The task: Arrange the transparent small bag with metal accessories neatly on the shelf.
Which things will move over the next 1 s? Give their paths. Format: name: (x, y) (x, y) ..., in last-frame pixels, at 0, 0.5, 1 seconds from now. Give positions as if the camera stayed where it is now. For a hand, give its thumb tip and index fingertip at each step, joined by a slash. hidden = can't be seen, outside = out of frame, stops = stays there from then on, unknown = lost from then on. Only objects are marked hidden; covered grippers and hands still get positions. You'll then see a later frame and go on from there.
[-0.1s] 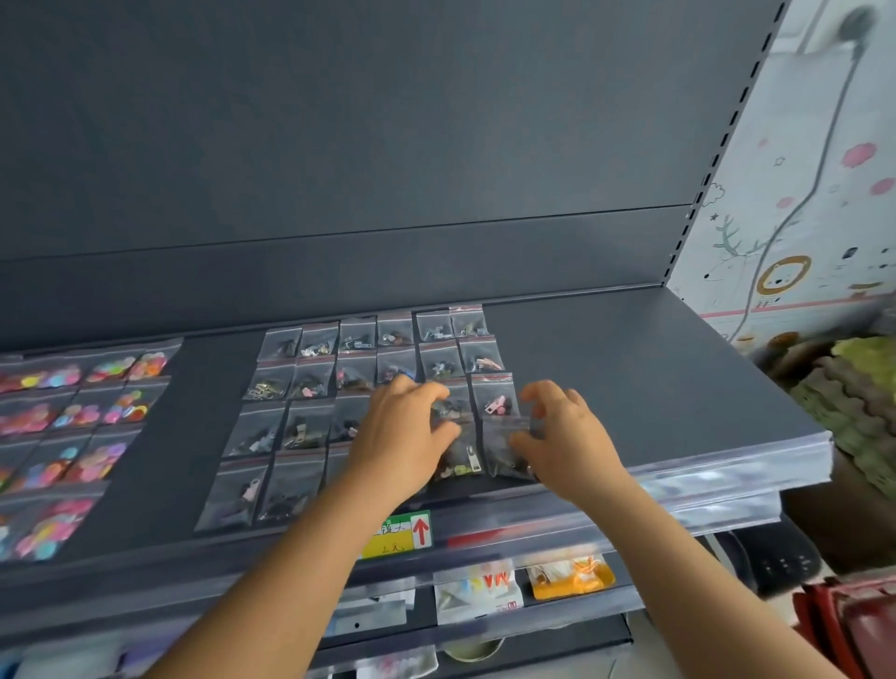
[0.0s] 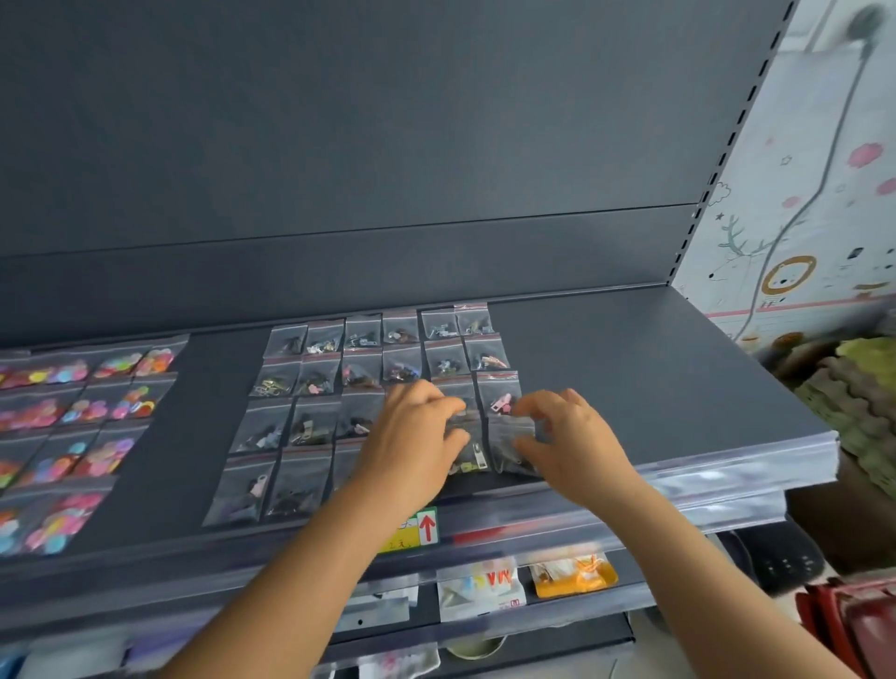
left hand: (465, 420)/(464, 386) (473, 444)/(471, 431) (471, 460)/(461, 437)
right hand: (515, 432)/(511, 404) (501, 445)/(499, 449) (502, 452)/(500, 455)

